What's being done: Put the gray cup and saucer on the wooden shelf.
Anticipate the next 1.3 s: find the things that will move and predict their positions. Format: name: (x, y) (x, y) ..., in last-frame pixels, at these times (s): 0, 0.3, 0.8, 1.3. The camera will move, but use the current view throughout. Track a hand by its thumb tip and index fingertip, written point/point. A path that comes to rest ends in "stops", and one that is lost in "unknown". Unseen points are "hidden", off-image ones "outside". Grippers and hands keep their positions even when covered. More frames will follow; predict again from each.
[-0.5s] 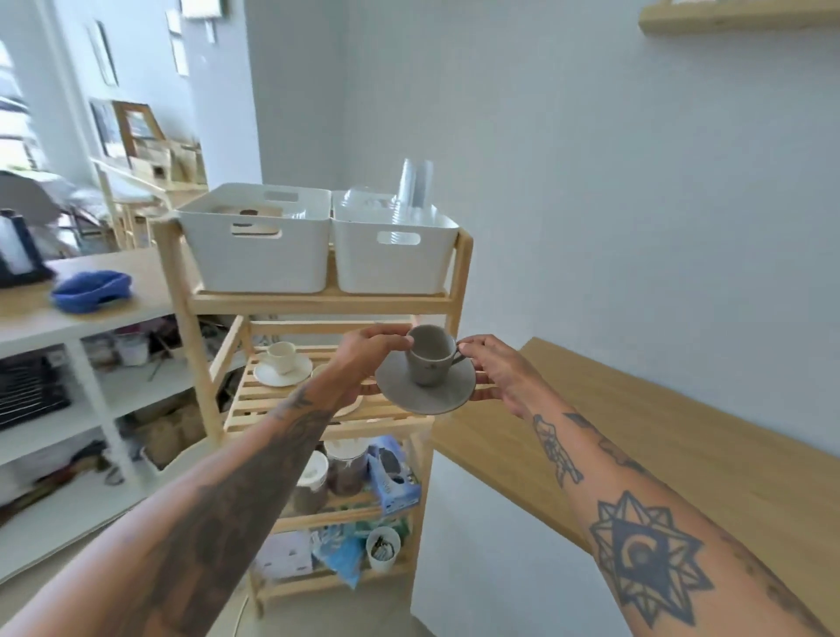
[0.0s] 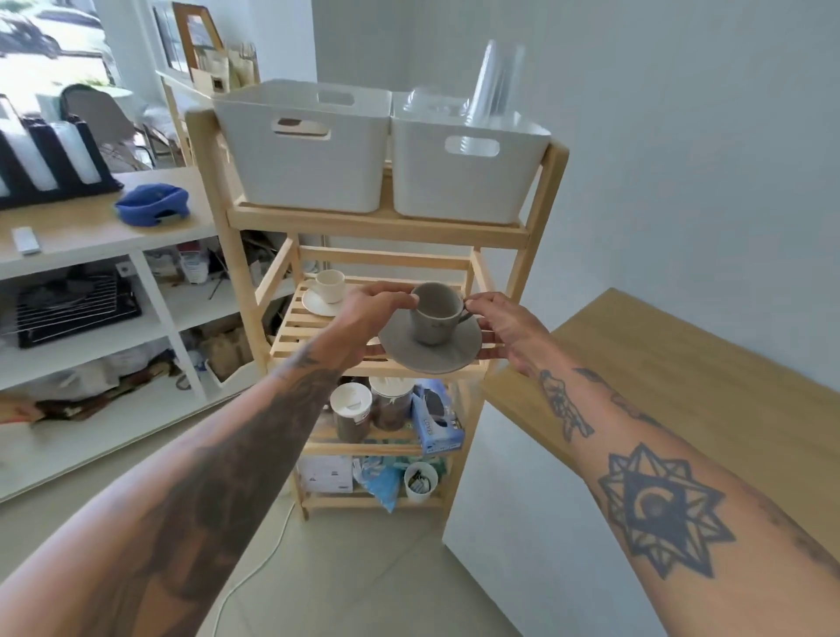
gray cup and saucer: (433, 328) (428, 307) (434, 288) (430, 295)
left hand: (418, 302)/(422, 291) (419, 284)/(419, 278) (425, 272)/(421, 272) (422, 280)/(416, 281)
right hand: (465, 307)/(465, 310) (453, 295)/(453, 294) (454, 275)/(453, 277) (448, 283)/(449, 284)

